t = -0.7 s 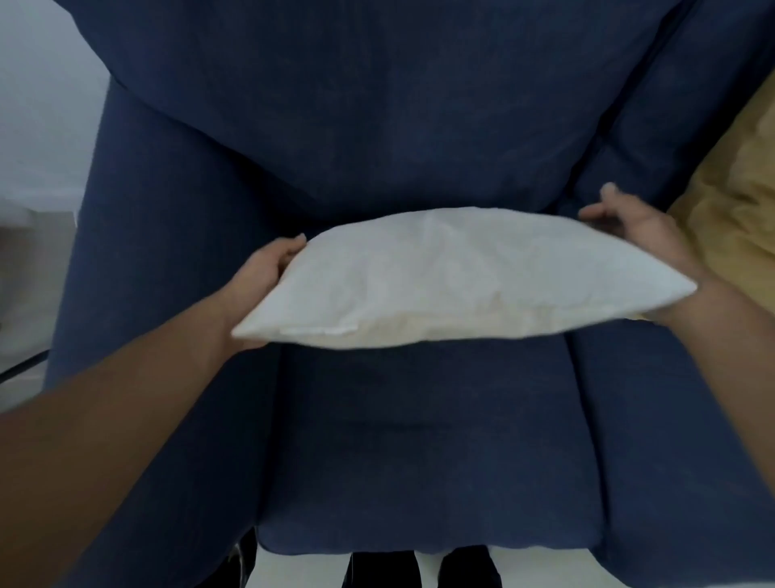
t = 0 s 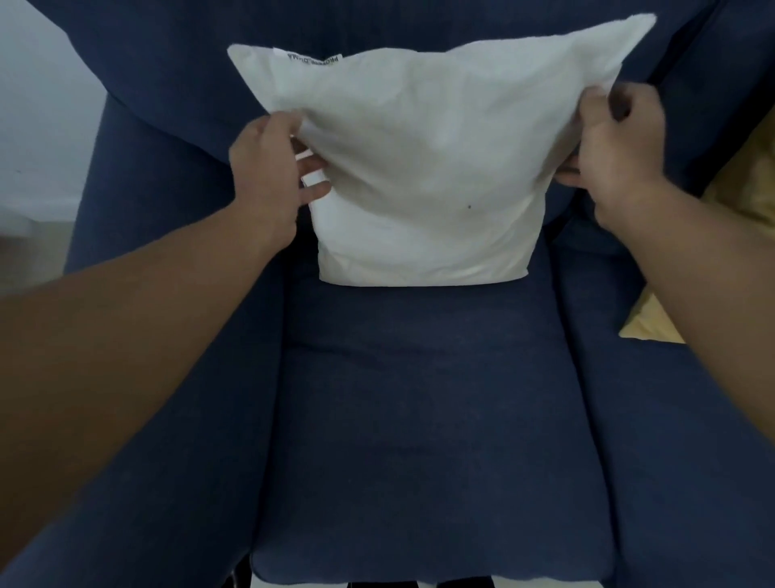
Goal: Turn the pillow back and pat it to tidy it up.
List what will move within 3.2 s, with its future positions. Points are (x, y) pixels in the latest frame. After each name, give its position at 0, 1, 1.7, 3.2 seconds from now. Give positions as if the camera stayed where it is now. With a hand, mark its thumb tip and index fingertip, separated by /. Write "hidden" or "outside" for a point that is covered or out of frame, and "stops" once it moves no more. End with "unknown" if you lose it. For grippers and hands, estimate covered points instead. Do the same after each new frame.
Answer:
white pillow: (436, 164) (443, 178) (441, 187) (436, 196)
left hand: (301, 121)/(302, 119) (437, 167)/(415, 86) (432, 189)/(412, 107) (421, 200)/(407, 123)
right hand: (597, 82)/(594, 91) (458, 142)/(471, 80) (457, 152)/(471, 99) (453, 172)/(465, 117)

